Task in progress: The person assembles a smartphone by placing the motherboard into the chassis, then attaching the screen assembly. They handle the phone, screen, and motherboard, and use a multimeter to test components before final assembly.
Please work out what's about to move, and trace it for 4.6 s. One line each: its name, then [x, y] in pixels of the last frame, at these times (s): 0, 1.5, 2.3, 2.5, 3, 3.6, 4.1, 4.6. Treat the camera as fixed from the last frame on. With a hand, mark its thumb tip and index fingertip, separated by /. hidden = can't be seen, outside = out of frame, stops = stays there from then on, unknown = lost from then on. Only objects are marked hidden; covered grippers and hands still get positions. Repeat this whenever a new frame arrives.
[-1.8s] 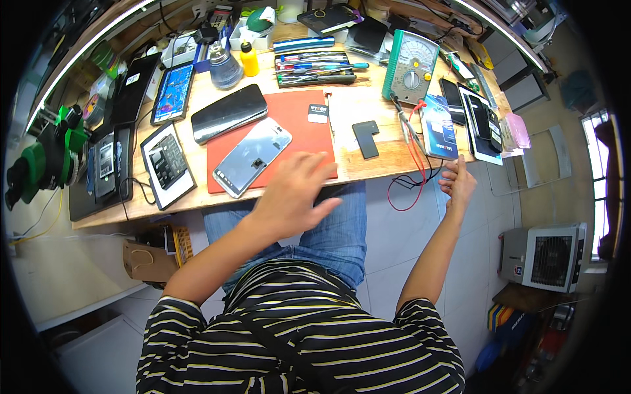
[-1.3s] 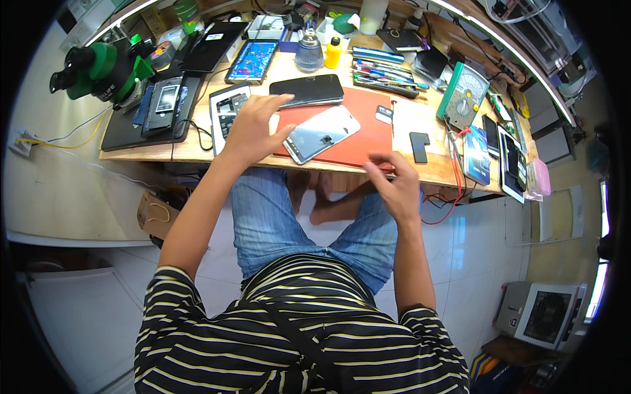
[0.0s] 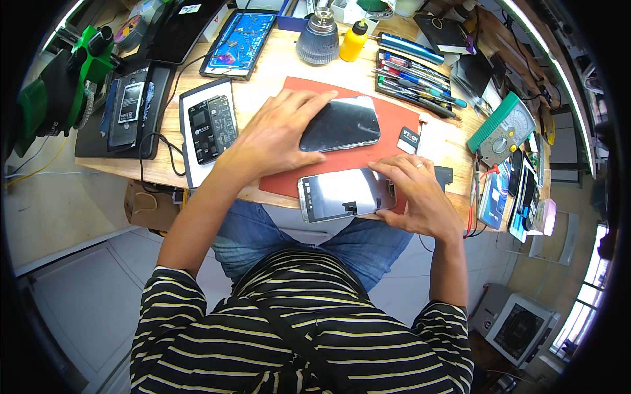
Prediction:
black smartphone with liftable screen: [333, 124] [324, 117] stops
left hand: [314, 155]/[333, 92] [280, 102]/[277, 75] [324, 56]/[326, 25] [315, 69]/[320, 37] [311, 61]/[321, 36] [264, 187]/[246, 126] [221, 174]/[192, 122] [275, 166]/[244, 110]
right hand: [382, 212]/[372, 165] [368, 99]/[369, 93] [368, 100]/[369, 92] [369, 99]/[369, 92] [368, 99]/[368, 89] [369, 98]/[370, 87] [368, 98]/[370, 84] [365, 99]/[369, 81]

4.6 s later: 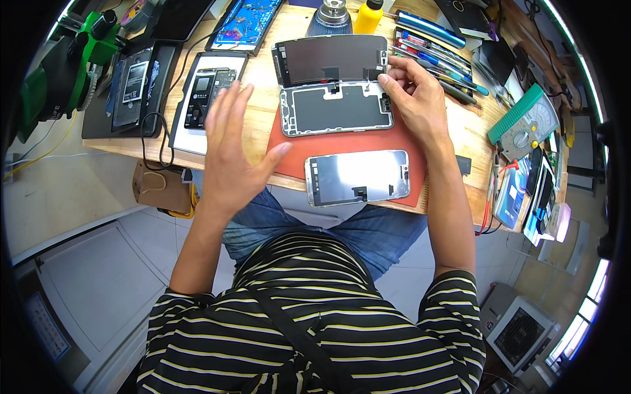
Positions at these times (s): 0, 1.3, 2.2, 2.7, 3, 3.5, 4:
loose phone screen with silver back: [358, 177] [354, 163] [341, 187] [344, 189] [342, 192] [343, 186] [344, 186]
left hand: [281, 145]/[249, 85] [322, 224]/[298, 143] [334, 175]/[338, 158] stops
right hand: [380, 78]/[386, 60] [394, 166]/[387, 163] [363, 161]/[364, 166] [365, 158]/[365, 164] [380, 157]/[369, 167] [368, 161]/[366, 161] [368, 160]/[367, 162]

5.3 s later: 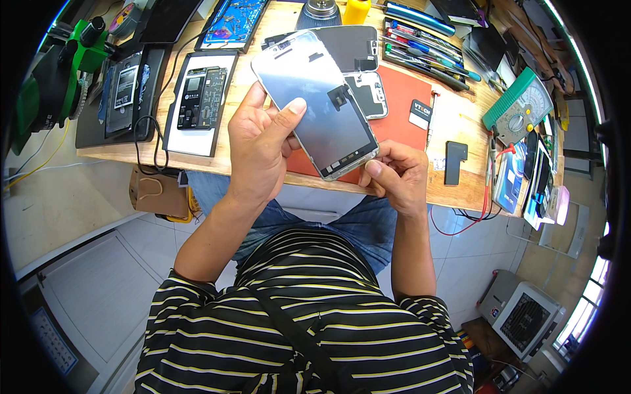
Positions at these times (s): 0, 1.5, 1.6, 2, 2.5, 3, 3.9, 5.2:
black smartphone with liftable screen: [355, 79] [355, 79] [355, 79] [355, 79] [355, 79] [327, 83] stops
loose phone screen with silver back: [314, 103] [319, 96] [319, 95] [303, 95] [361, 171] [430, 166] [492, 181] [443, 141]
left hand: [300, 101]/[292, 73] [311, 103]/[303, 80] [311, 103]/[303, 80] [308, 108]/[304, 80] [332, 146]/[339, 112] [281, 54]/[269, 30] [276, 61]/[284, 45] [278, 58]/[286, 44]
right hand: [365, 162]/[359, 156] [363, 166]/[361, 162] [362, 166]/[360, 162] [366, 164]/[363, 162] [378, 179]/[377, 162] [444, 159]/[439, 156] [499, 171]/[498, 185] [360, 139]/[369, 112]

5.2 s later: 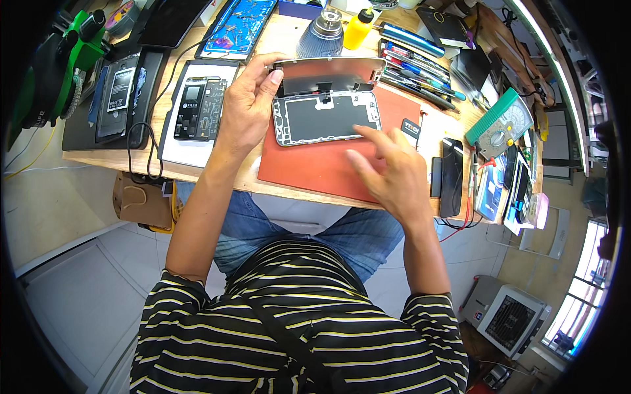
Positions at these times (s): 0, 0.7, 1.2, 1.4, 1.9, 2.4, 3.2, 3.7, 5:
left hand: [279, 73]/[287, 59] [281, 74]/[289, 60] [287, 77]/[287, 57] [291, 80]/[286, 55] [290, 80]/[286, 55] [289, 79]/[286, 56] [290, 80]/[287, 56] [291, 83]/[287, 59] [289, 86]/[288, 64]
right hand: [354, 155]/[362, 130] [327, 134]/[331, 114] [323, 134]/[330, 101] [343, 96]/[360, 48] [326, 91]/[341, 47] [330, 89]/[339, 47] [353, 83]/[354, 40] [380, 90]/[395, 54] [367, 112]/[363, 96]

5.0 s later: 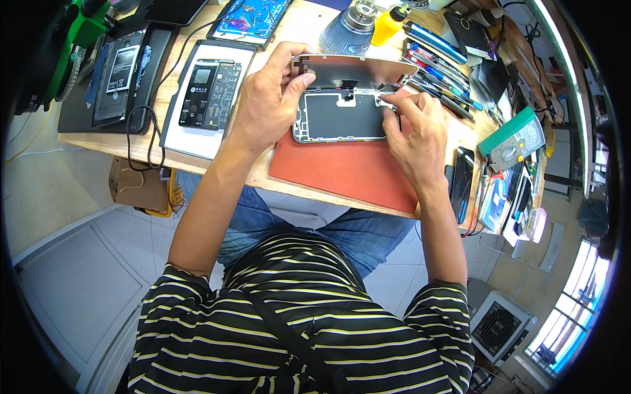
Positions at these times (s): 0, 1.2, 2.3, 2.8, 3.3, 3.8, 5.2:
black smartphone with liftable screen: [346, 102] [348, 102] [347, 101] [347, 101] [346, 100] [345, 99] [357, 112]
left hand: [310, 77]/[311, 54] [311, 76]/[309, 52] [311, 76]/[309, 52] [311, 75]/[309, 52] [310, 75]/[308, 51] [310, 76]/[307, 54] [325, 148]/[358, 68]
right hand: [387, 113]/[384, 96] [352, 149]/[348, 129] [340, 130]/[349, 108] [336, 121]/[346, 107] [341, 119]/[347, 104] [339, 121]/[346, 105] [386, 175]/[392, 168]

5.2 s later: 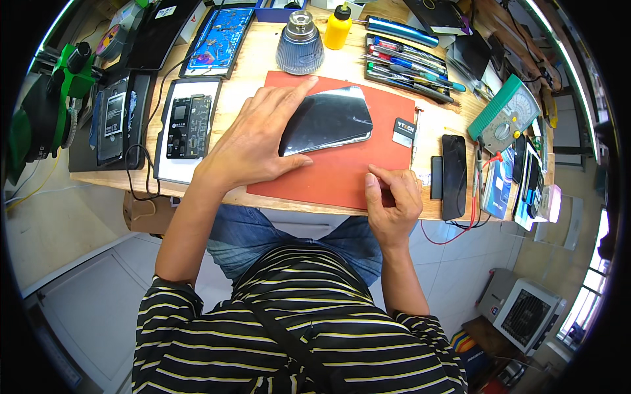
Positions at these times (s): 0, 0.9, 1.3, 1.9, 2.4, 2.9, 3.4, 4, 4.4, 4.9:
black smartphone with liftable screen: [323, 120] [333, 154] [331, 156] [328, 157] [329, 157] [330, 157] [324, 158] stops
left hand: [301, 159]/[314, 77] [311, 190]/[331, 108] [306, 189]/[328, 110] [304, 192]/[323, 110] [307, 194]/[322, 116] [315, 189]/[328, 111] [298, 194]/[307, 112] [283, 193]/[281, 110] [283, 194]/[281, 111] [288, 192]/[289, 108]
right hand: [367, 177]/[371, 169] [377, 175]/[389, 155] [376, 181]/[384, 163] [374, 181]/[389, 155] [373, 180]/[391, 155] [374, 180]/[393, 153] [371, 178]/[396, 144] stops

